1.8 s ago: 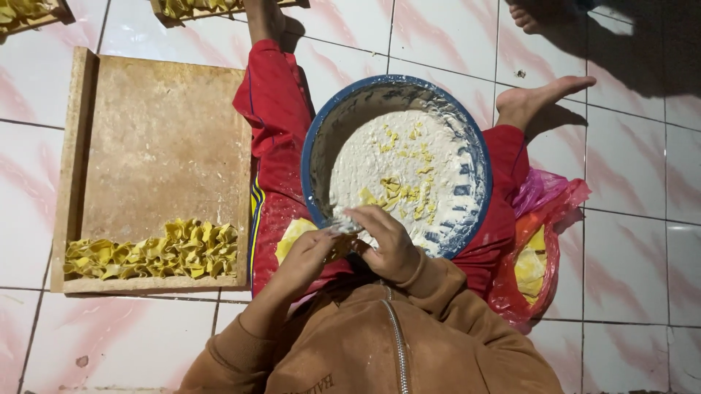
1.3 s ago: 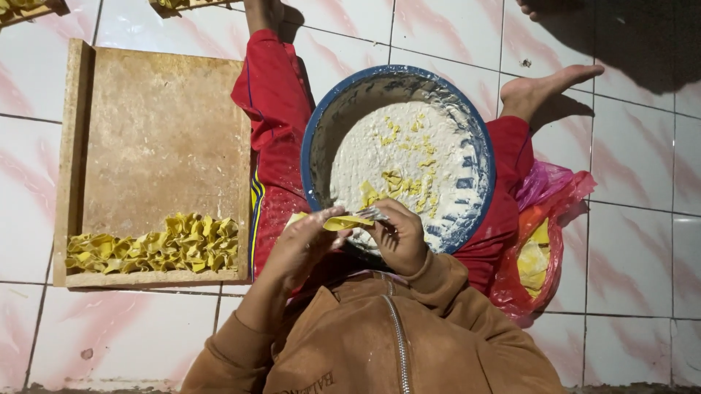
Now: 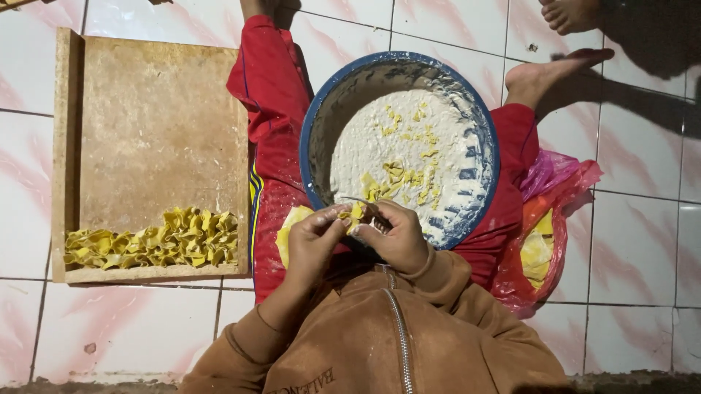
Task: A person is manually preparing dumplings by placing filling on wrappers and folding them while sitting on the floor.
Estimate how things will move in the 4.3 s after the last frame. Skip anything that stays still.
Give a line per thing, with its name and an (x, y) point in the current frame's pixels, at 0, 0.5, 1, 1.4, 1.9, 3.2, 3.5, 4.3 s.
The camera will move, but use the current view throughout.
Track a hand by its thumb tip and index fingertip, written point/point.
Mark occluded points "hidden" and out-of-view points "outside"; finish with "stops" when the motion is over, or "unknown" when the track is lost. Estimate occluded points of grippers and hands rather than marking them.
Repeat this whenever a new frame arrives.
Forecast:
metal fork: (367, 207) (367, 205) (354, 212) (363, 203) (377, 195) (367, 214) (354, 217) (345, 208)
yellow dumpling wrapper: (353, 214) (336, 213) (350, 225) (347, 234) (175, 222) hidden hidden hidden
left hand: (347, 221)/(343, 210) (334, 216)/(330, 208) (349, 226)/(341, 224) (348, 238)/(343, 222) (176, 218)/(176, 219) (308, 252)/(307, 249) (295, 241)/(294, 242) (290, 223)/(296, 225)
right hand: (355, 222)/(360, 218) (362, 224)/(360, 206) (355, 215)/(353, 211) (358, 217)/(352, 212) (373, 211)/(367, 207) (382, 222)/(377, 223) (368, 220)/(360, 218) (342, 225)/(344, 205)

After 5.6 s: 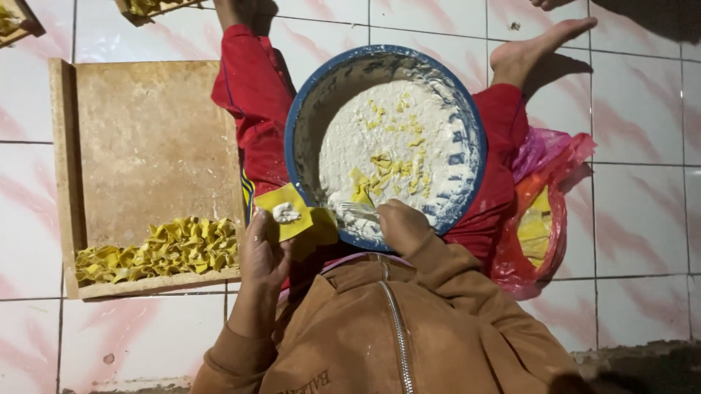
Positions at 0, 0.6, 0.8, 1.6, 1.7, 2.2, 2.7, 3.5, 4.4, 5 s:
metal fork: (367, 210) (368, 213) (366, 217) (369, 219) (366, 217) (357, 241) (376, 225) (383, 217) (351, 225) (378, 206)
yellow dumpling wrapper: (284, 212) (294, 223) (292, 223) (320, 234) (323, 226) (323, 225) (349, 231) (354, 237) (338, 233) (139, 232)
left hand: (272, 208)/(270, 222) (274, 221)/(277, 233) (273, 223)/(274, 235) (298, 229)/(307, 225) (301, 223)/(309, 222) (336, 224)/(338, 243) (338, 235)/(347, 225) (346, 235)/(346, 228) (339, 239)/(335, 225) (135, 235)/(127, 238)
right hand: (383, 218)/(379, 217) (381, 219)/(377, 221) (370, 224)/(368, 227) (387, 222)/(375, 217) (376, 230)/(372, 219) (358, 241)/(353, 227) (365, 230)/(364, 224) (373, 223)/(369, 227) (349, 230)/(348, 227) (381, 219)/(382, 221)

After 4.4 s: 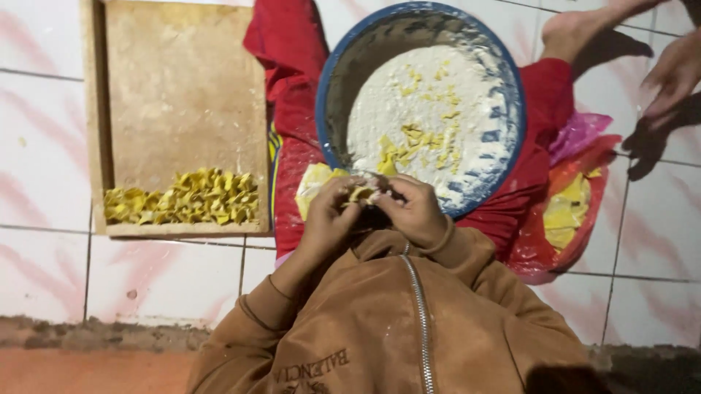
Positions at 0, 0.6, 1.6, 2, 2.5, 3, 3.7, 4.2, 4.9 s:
metal fork: (378, 186) (404, 173) (392, 181) (383, 193) (372, 176) (350, 165) (369, 184) (369, 193) (389, 162)
yellow dumpling wrapper: (363, 195) (162, 177) hidden hidden hidden hidden hidden hidden hidden
yellow dumpling wrapper: hidden (346, 188) (345, 187) (330, 188) (346, 175) (320, 161) (352, 197) (356, 198) (365, 198)
left hand: (363, 201)/(361, 186) (159, 179)/(151, 181) (349, 204)/(348, 202) (306, 188)/(312, 186) (330, 178)/(330, 173) (303, 165)/(304, 163) (344, 184)/(359, 185) (354, 193)/(356, 180) (359, 199)/(359, 187)
right hand: (376, 191)/(375, 188) (405, 187)/(406, 189) (406, 189)/(399, 186) (393, 192)/(389, 188) (385, 189)/(376, 180) (396, 184)/(386, 175) (363, 185)/(364, 181) (367, 194)/(367, 190) (384, 184)/(383, 187)

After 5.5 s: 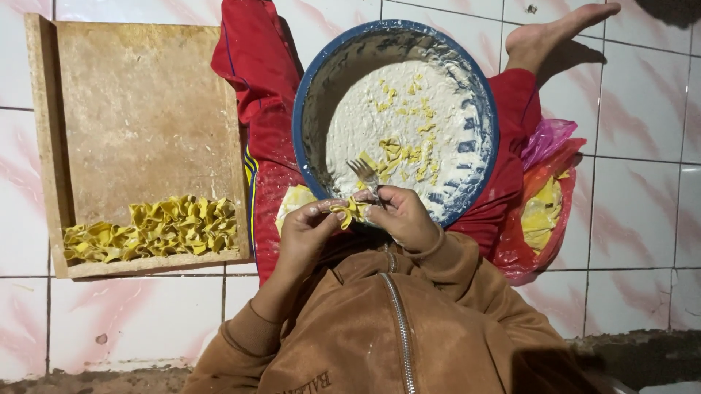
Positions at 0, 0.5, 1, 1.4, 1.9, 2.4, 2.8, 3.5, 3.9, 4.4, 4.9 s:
metal fork: (366, 177) (360, 205) (356, 204) (358, 192) (353, 187) (363, 177) (366, 179) (370, 184) (323, 200) (308, 205) (338, 190)
yellow dumpling wrapper: (350, 211) (346, 209) (340, 210) (344, 204) (340, 218) (116, 216) hidden hidden hidden hidden hidden
floury yellow dumpling wrapper: hidden hidden hidden hidden hidden (299, 212) (299, 212) (300, 205) (258, 212) (238, 215) (319, 203)
left hand: (343, 213)/(340, 202) (344, 217)/(346, 197) (337, 210)/(331, 201) (342, 211)/(337, 203) (336, 230)/(337, 220) (121, 213)/(112, 210) (130, 218)/(106, 201) (300, 229)/(298, 225) (242, 210)/(248, 199) (234, 217)/(225, 220) (319, 193)/(317, 215)
right hand: (363, 210)/(359, 201) (350, 203)/(347, 204) (355, 204)/(352, 196) (354, 202)/(354, 195) (355, 202)/(354, 193) (367, 200)/(369, 195) (375, 197)/(373, 186) (390, 194)/(384, 189) (334, 216)/(335, 206) (308, 217)/(309, 207) (326, 214)/(327, 199)

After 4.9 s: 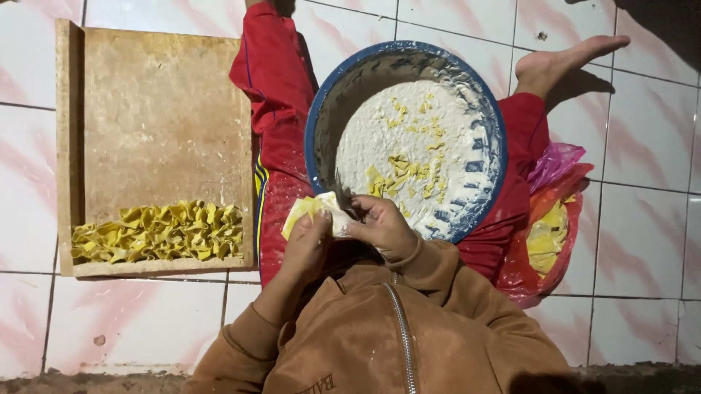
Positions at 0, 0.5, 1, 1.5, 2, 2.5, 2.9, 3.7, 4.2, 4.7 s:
metal fork: (350, 204) (384, 182) (402, 176) (349, 199) (353, 184) (357, 180) (355, 189) (348, 202) (339, 196) (373, 194)
floury yellow dumpling wrapper: (331, 214) (340, 214) (326, 208) (281, 207) (322, 214) (297, 212) (294, 203) (289, 202) (324, 198) (290, 188)
floury yellow dumpling wrapper: hidden hidden (378, 193) (337, 222) hidden hidden hidden hidden hidden (319, 221)
left hand: (332, 206)/(329, 227) (327, 210)/(332, 229) (324, 203)/(335, 210) (295, 205)/(287, 198) (326, 206)/(324, 198) (288, 228)/(279, 208) (284, 209)/(282, 208) (269, 206)/(272, 221) (302, 193)/(317, 194) (276, 199)/(281, 187)
right hand: (337, 227)/(339, 212) (362, 207)/(366, 201) (379, 196)/(385, 196) (344, 224)/(338, 215) (347, 211)/(353, 196) (373, 193)/(363, 187) (373, 197)/(365, 194) (364, 209)/(358, 204) (365, 209)/(356, 200) (385, 207)/(381, 198)

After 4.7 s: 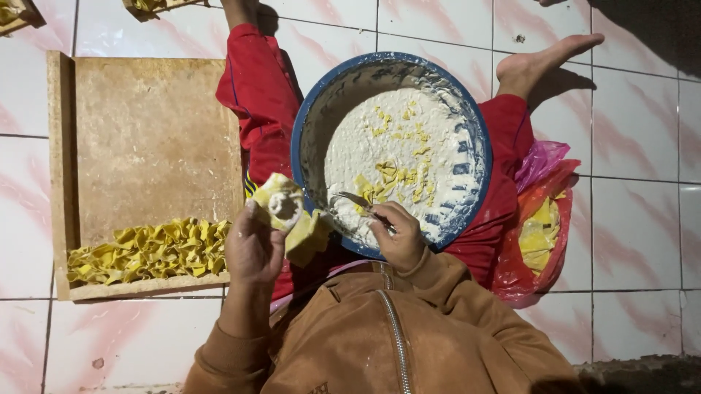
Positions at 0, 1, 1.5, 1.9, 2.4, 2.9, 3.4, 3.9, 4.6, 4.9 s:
metal fork: (361, 204) (336, 239) (344, 235) (370, 211) (360, 211) (332, 221) (376, 202) (384, 205) (355, 210) (362, 221)
floury yellow dumpling wrapper: (279, 202) (329, 221) (332, 234) (338, 234) (345, 225) (338, 234) (116, 230) hidden hidden hidden
left hand: (266, 214)/(270, 203) (315, 206)/(343, 214) (327, 233)/(331, 220) (331, 236)/(333, 222) (340, 235)/(335, 220) (341, 242)/(336, 226) (127, 224)/(117, 231) (117, 250)/(105, 254) (306, 244)/(303, 238) (312, 278)/(305, 258)
right hand: (374, 216)/(369, 207) (340, 234)/(337, 229) (338, 235)/(338, 229) (361, 220)/(353, 215) (348, 237)/(353, 223) (349, 229)/(337, 228) (378, 217)/(373, 212) (383, 219)/(382, 211) (376, 217)/(369, 215) (373, 225)/(370, 224)

